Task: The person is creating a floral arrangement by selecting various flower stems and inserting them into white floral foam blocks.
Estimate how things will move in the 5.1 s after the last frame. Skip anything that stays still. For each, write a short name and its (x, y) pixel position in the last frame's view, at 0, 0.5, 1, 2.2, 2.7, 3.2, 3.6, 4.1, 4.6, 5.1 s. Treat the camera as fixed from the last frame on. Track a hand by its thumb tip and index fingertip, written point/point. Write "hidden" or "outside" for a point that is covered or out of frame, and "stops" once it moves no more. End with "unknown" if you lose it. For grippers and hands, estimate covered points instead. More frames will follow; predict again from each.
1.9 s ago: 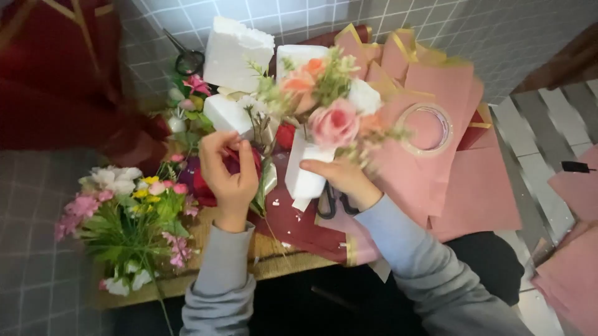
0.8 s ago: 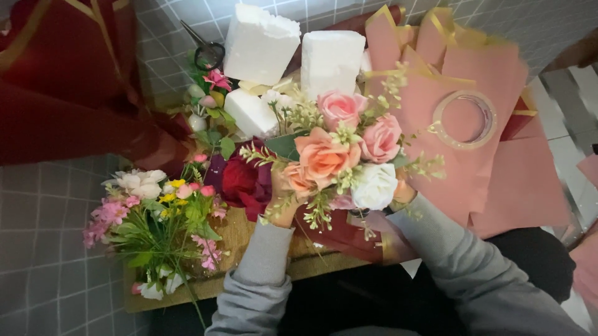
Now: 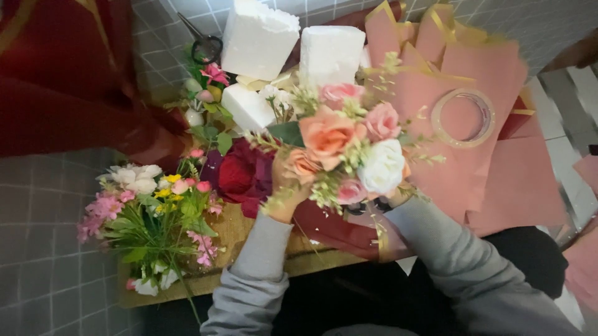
rose arrangement in white foam block: (341, 149) (320, 159) (323, 141) (319, 117) (310, 130) (308, 124) stops
left hand: (289, 177)/(275, 160) (309, 157)/(310, 143) (335, 168)/(310, 140) (327, 168)/(303, 126) (310, 151)/(298, 138) (301, 142)/(287, 140) (297, 151)/(286, 158) (239, 168)/(234, 177) (164, 202)/(157, 190) (185, 226)/(180, 199)
right hand: (436, 222)/(433, 198) (389, 207)/(389, 185) (330, 178)/(331, 153) (320, 159)/(321, 139) (313, 172)/(314, 154) (310, 167)/(324, 146) (327, 154)/(349, 153) (259, 186)/(276, 190) (190, 178)/(198, 185) (203, 219)/(191, 208)

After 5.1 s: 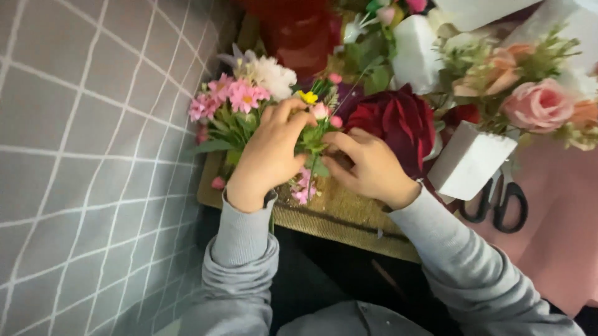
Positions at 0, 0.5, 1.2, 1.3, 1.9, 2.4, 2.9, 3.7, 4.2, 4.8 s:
pink daisy sprig with green leaves: (316, 159) (316, 159) (314, 137) (315, 137) (342, 117) (371, 111) (385, 100) (375, 98) (353, 117) (348, 108)
sprig of small pink buds: (324, 119) (317, 98) (345, 81) (387, 71) stops
left hand: (303, 157)/(311, 126) (288, 120)/(299, 120) (285, 119)/(298, 119) (283, 115)/(299, 115) (282, 106)/(297, 99) (274, 108)/(289, 105) (300, 146)/(296, 124) (310, 143)/(284, 94) (316, 124)/(308, 104) (313, 141)/(317, 122)
right hand: (326, 159)/(323, 142) (315, 170)/(307, 162) (332, 154)/(332, 134) (332, 154)/(333, 137) (366, 129)/(365, 121) (415, 108)/(417, 112) (432, 104)/(441, 98) (420, 112)/(428, 109) (400, 116)/(398, 118) (388, 115)/(393, 115)

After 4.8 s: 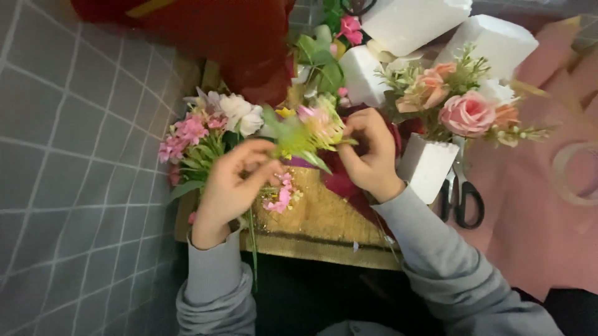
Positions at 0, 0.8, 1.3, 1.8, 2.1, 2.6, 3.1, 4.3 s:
pink daisy sprig with green leaves: (306, 133) (327, 152) (310, 117) (308, 112) (312, 115) (319, 103) (307, 105) (306, 111)
left hand: (276, 166)/(279, 149) (310, 155)/(308, 152) (323, 154)/(318, 158) (313, 144)/(311, 154) (307, 144)/(306, 146) (321, 146)/(322, 146) (313, 138)/(316, 142) (319, 146)/(323, 154)
right hand: (342, 135)/(345, 135) (327, 164)/(336, 164) (322, 149)/(333, 138) (333, 152)/(328, 148) (334, 156)/(327, 144) (328, 148)/(330, 127) (311, 175)/(319, 149) (319, 157)/(317, 138)

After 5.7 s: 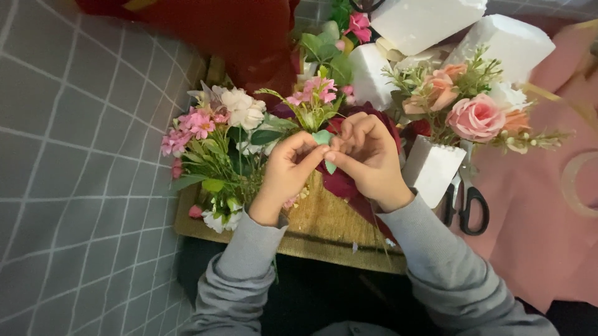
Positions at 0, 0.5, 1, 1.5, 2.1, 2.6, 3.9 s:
pink daisy sprig with green leaves: (312, 110) (314, 109) (316, 106) (320, 98) (317, 105) (326, 104) (338, 109)
left hand: (325, 149)/(323, 156) (324, 150)/(318, 159) (335, 154)/(322, 157) (336, 156)/(329, 159) (330, 148)/(330, 154) (330, 161)/(324, 167) (327, 153)/(322, 157)
right hand: (329, 151)/(357, 147) (350, 148)/(382, 135) (340, 141)/(362, 134) (338, 155)/(344, 120) (336, 148)/(335, 125) (356, 130)/(348, 123) (325, 162)/(324, 135)

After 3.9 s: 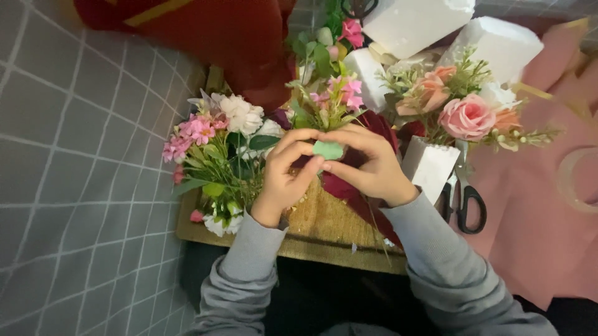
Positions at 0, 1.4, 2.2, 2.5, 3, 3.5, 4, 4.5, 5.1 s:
pink daisy sprig with green leaves: (332, 110) (330, 107) (325, 109) (324, 108) (324, 111) (324, 110) (324, 108) (317, 101) (305, 106)
left hand: (322, 153)/(318, 158) (331, 151)/(321, 133) (320, 143)/(323, 140) (321, 144)/(324, 142) (321, 149)/(318, 145) (328, 146)/(320, 152) (320, 143)/(317, 134) (319, 141)/(315, 137) (321, 146)/(317, 145)
right hand: (321, 163)/(319, 136) (333, 141)/(328, 130) (327, 148)/(323, 136) (326, 149)/(322, 127) (325, 150)/(322, 142) (329, 145)/(326, 130) (332, 141)/(326, 137) (330, 143)/(320, 128) (328, 145)/(326, 143)

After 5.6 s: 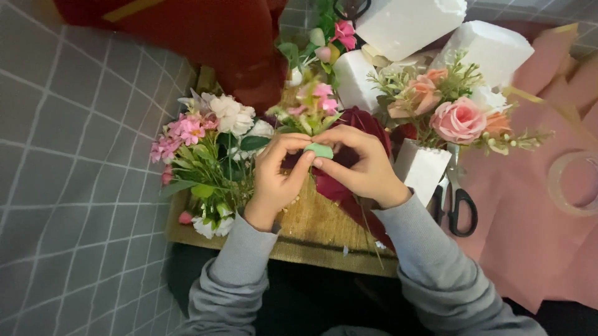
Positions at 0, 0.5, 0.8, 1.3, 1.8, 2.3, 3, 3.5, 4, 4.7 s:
left hand: (312, 149)/(311, 145) (313, 147)/(314, 153) (313, 145)/(317, 143) (312, 145)/(315, 144) (316, 148)/(316, 146) (311, 145)/(314, 143) (314, 148)/(319, 144) (316, 147)/(316, 146) (326, 160)/(314, 139) (321, 153)/(315, 136)
right hand: (314, 159)/(313, 142) (317, 152)/(314, 140) (320, 152)/(316, 130) (317, 156)/(315, 128) (316, 152)/(310, 149) (314, 152)/(311, 129) (319, 148)/(312, 138) (321, 144)/(315, 141) (327, 137)/(323, 129) (317, 156)/(317, 138)

